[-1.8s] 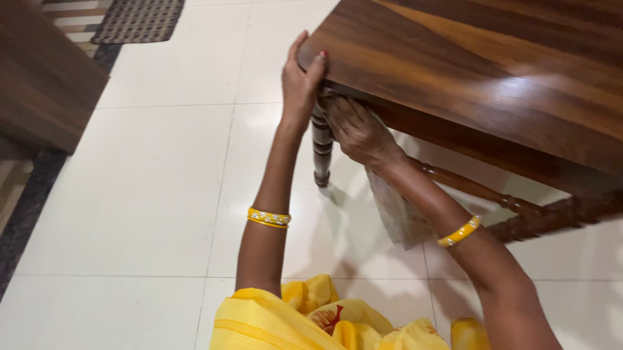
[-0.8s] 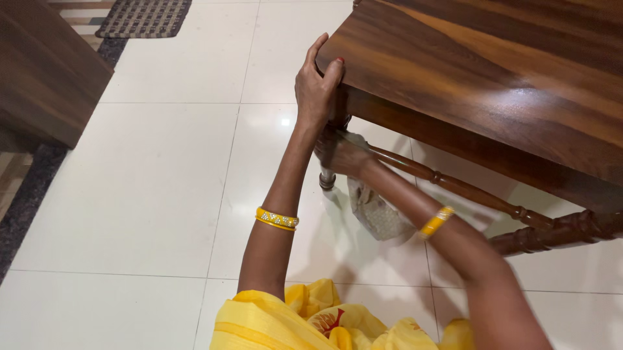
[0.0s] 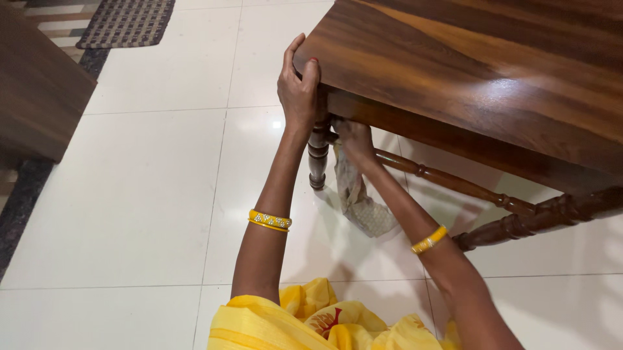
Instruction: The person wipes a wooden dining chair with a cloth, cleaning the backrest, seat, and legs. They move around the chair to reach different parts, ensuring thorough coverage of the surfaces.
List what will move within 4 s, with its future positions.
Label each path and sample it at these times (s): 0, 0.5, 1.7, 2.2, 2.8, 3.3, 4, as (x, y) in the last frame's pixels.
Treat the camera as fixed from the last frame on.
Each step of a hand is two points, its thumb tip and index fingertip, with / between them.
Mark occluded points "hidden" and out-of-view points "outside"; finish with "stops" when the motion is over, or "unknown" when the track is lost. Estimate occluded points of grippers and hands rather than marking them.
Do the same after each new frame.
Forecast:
beige cleaning cloth: (355, 194) (355, 202) (375, 208) (434, 229) (444, 241) (426, 233) (369, 203)
right hand: (340, 124)/(338, 124) (347, 152)/(328, 134) (372, 155)/(368, 142) (498, 195)/(489, 178) (486, 205)/(487, 196) (427, 172)/(431, 168) (343, 164)/(347, 157)

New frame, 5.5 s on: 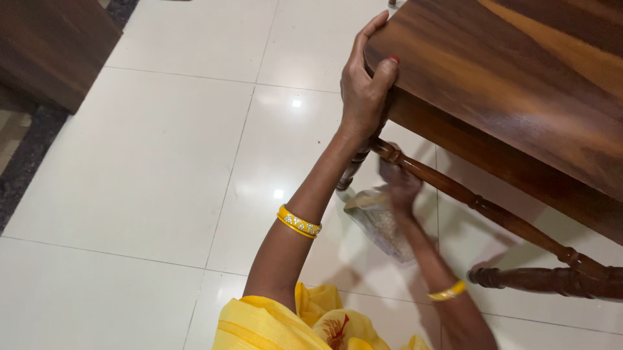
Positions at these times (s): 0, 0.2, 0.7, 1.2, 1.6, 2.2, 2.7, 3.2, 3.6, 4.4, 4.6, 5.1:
beige cleaning cloth: (378, 216) (363, 210) (362, 219) (367, 224) (397, 232) (390, 222) (389, 223) (387, 237) (400, 244) (365, 216) (375, 222) (429, 256)
left hand: (394, 65)/(387, 16) (394, 68)/(387, 21) (402, 71)/(385, 29) (392, 151)/(380, 114) (394, 157)/(384, 128) (390, 153)/(380, 128) (390, 155)/(378, 125) (387, 155)/(377, 127) (392, 156)/(379, 127) (386, 145)/(375, 120) (387, 140)/(374, 119) (391, 151)/(351, 117)
right hand: (394, 165)/(393, 157) (376, 155)/(374, 148) (376, 158)/(370, 152) (372, 158)/(363, 162) (367, 182)/(358, 179) (351, 190)/(344, 187) (345, 203)/(341, 198) (377, 182)/(372, 172) (363, 188)/(355, 181) (378, 140)/(368, 136) (369, 164)/(364, 158) (452, 267)/(435, 244)

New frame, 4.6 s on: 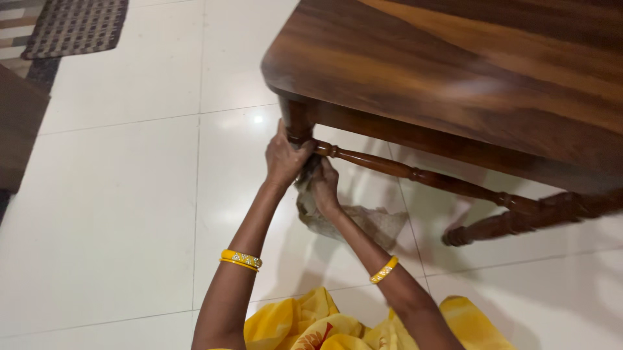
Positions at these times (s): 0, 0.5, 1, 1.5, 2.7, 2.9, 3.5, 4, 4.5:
beige cleaning cloth: (336, 216) (379, 236) (490, 261) (499, 256) (479, 261) (491, 258) (443, 255) (468, 264) (467, 258)
left hand: (313, 140)/(296, 124) (318, 150)/(268, 131) (453, 195)/(471, 169) (471, 179)/(451, 180) (470, 181)/(449, 185) stops
right hand: (315, 163)/(309, 159) (403, 239)/(380, 224) (553, 234)/(544, 202) (559, 224)/(544, 198) (597, 183)/(556, 173) (571, 231)/(555, 214) (484, 235)/(487, 228) (505, 248)/(497, 230) (554, 220)/(533, 206)

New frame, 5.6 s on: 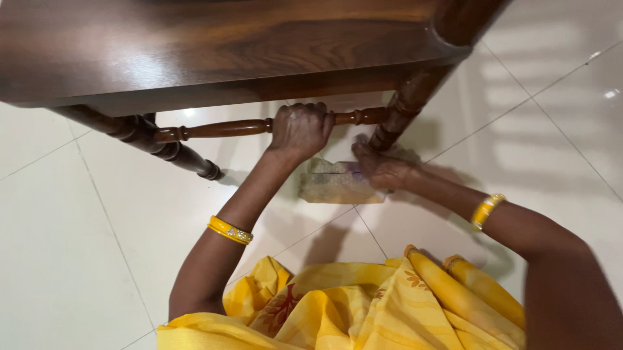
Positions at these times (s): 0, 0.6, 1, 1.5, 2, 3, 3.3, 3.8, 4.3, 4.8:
beige cleaning cloth: (346, 183) (344, 186) (344, 184) (377, 193) (373, 190) (380, 187) (377, 188) (386, 180) (385, 178) (412, 177)
right hand: (378, 142)/(363, 140) (382, 161)/(373, 153) (381, 156)/(374, 152) (403, 164)/(397, 163) (377, 142)/(368, 148) (382, 113)/(369, 126) (395, 135)/(380, 138) (419, 78)/(399, 83) (421, 80)/(400, 81) (400, 77)/(414, 52)

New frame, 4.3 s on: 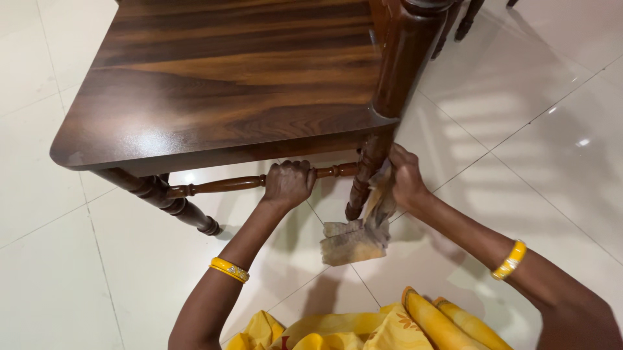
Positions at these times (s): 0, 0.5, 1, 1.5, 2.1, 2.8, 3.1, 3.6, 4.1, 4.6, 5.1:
beige cleaning cloth: (368, 226) (376, 219) (366, 215) (363, 221) (329, 222) (252, 219) (290, 218) (318, 216) (348, 181) (375, 178) (374, 165)
left hand: (312, 169)/(303, 175) (313, 168)/(305, 174) (313, 169)/(304, 175) (314, 169)/(305, 174) (311, 174)/(307, 169) (302, 187)/(296, 182) (311, 174)/(306, 171) (243, 180)/(248, 179) (237, 160)/(232, 132) (229, 145)/(209, 111) (38, 157)/(13, 142)
right hand: (389, 145)/(373, 146) (360, 146)/(366, 130) (360, 134)/(336, 111) (327, 123)/(329, 92) (276, 145)/(271, 124) (150, 158)/(132, 142) (279, 142)/(258, 123) (295, 140)/(286, 122) (381, 96)/(384, 68) (435, 47)/(405, 19) (412, 59)/(407, 58)

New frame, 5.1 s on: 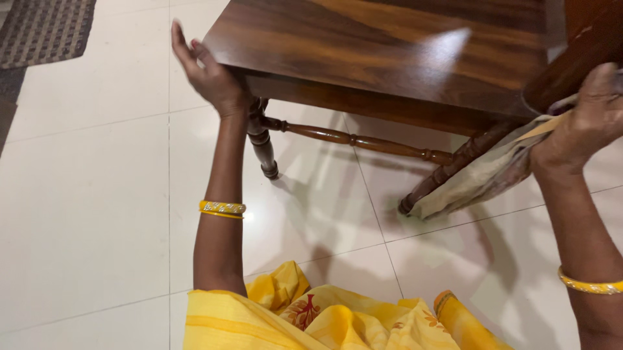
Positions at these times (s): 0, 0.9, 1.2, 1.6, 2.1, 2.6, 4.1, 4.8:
beige cleaning cloth: (492, 167) (501, 180) (487, 184) (430, 189) (414, 162) (399, 135) (448, 149) (433, 158)
left hand: (194, 41)/(173, 20) (294, 57)/(222, 60) (267, 51)/(201, 50) (191, 14)/(142, 2) (253, 68)/(215, 64) (260, 65)/(208, 56) (284, 57)/(196, 24) outside
right hand: (602, 74)/(588, 73) (614, 90)/(581, 72) (582, 86)/(568, 69) (438, 116)/(450, 90) (518, 60)/(509, 60) (462, 48)/(450, 40) (546, 36)/(507, 31) (485, 63)/(457, 70)

